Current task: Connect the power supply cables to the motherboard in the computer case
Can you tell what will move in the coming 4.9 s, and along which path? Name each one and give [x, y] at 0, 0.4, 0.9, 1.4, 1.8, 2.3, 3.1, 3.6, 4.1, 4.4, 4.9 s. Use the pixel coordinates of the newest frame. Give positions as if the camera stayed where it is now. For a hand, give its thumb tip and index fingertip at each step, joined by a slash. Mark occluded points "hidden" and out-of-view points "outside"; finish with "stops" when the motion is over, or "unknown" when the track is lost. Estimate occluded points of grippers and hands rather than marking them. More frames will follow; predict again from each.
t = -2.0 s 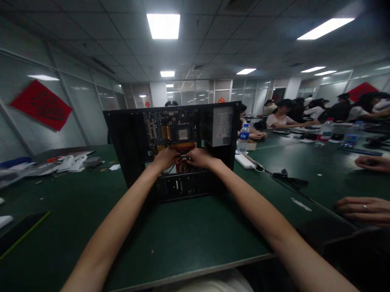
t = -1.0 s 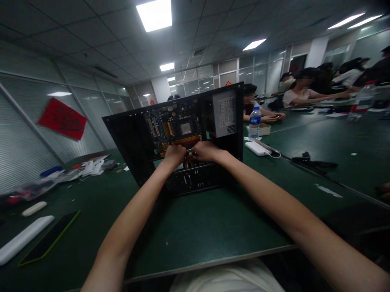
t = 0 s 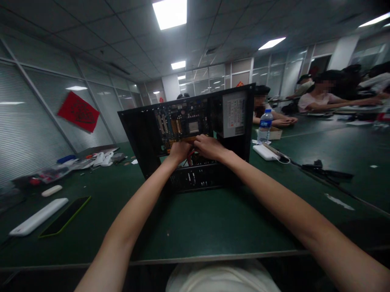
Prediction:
right hand: [197, 148]/[196, 147] [198, 149]/[199, 148] [199, 148]/[200, 148] [200, 147]/[201, 147] [200, 147]/[202, 147] [202, 148]/[205, 147] [204, 149]/[204, 150] [205, 151]/[204, 149] [201, 152]/[203, 148] [204, 150]/[204, 149] [204, 149]/[205, 151]

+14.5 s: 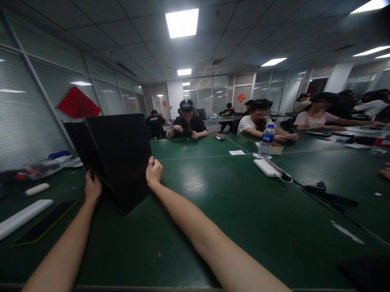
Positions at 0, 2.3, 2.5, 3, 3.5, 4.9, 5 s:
black computer case: [115, 161] [206, 151] [204, 151] [198, 155] stops
multicolored power cable bundle: hidden [209, 163] [209, 163] [203, 164] [200, 159] [206, 164] [206, 161]
left hand: [99, 175]/[96, 170] [204, 176]/[195, 177] [203, 176]/[195, 177] [197, 177]/[192, 177] [189, 162]/[187, 160] [197, 166]/[209, 147] [197, 167]/[210, 145]

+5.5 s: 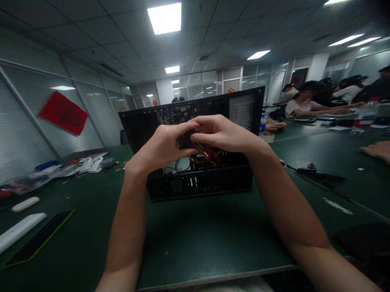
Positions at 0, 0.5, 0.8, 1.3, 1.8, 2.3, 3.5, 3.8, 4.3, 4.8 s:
multicolored power cable bundle: [205, 151] [202, 154] [203, 153] [195, 144] [198, 159] stops
left hand: [197, 151]/[200, 127] [192, 153]/[191, 140] [192, 147]/[193, 131] [186, 136]/[186, 132] [193, 153]/[196, 153] [193, 155]/[197, 155] [194, 153]/[195, 152] stops
right hand: [191, 139]/[183, 135] [191, 147]/[180, 135] [192, 142]/[184, 131] [198, 136]/[185, 129] [207, 154]/[206, 153] [204, 157]/[205, 155] [199, 152]/[197, 151] [199, 153]/[198, 151] [199, 152]/[200, 150] [201, 153]/[201, 152]

